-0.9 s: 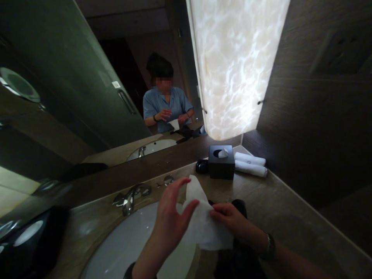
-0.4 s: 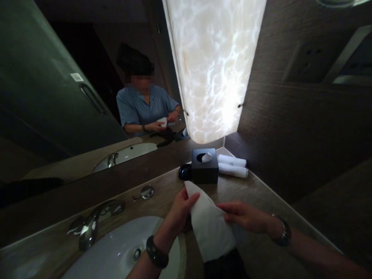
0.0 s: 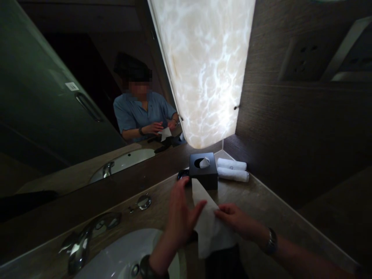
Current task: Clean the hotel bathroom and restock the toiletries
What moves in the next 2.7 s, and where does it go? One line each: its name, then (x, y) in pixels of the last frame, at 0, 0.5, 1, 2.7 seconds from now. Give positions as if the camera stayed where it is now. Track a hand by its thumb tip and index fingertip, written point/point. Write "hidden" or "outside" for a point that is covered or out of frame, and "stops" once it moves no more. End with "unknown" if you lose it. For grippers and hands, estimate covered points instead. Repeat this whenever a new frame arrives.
white paper tissue: (209, 222) (209, 145) (191, 162) hidden
left hand: (204, 199)/(192, 182) (189, 167)/(193, 166) (192, 166)/(191, 157) (193, 168)/(193, 162)
right hand: (211, 209)/(210, 220) (212, 146)/(214, 152) unknown

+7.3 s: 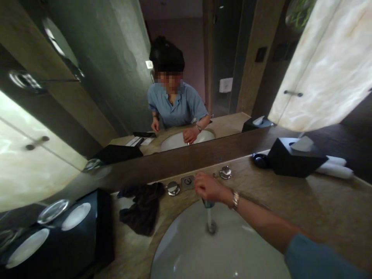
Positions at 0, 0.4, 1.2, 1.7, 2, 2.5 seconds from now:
dark cleaning cloth: (141, 206) (141, 206) (141, 206) (138, 215) (133, 256) (133, 256)
right hand: (196, 188)/(198, 194) (218, 172)/(216, 166) (174, 192)/(176, 181) (137, 218)/(134, 207) (186, 218)/(181, 212) outside

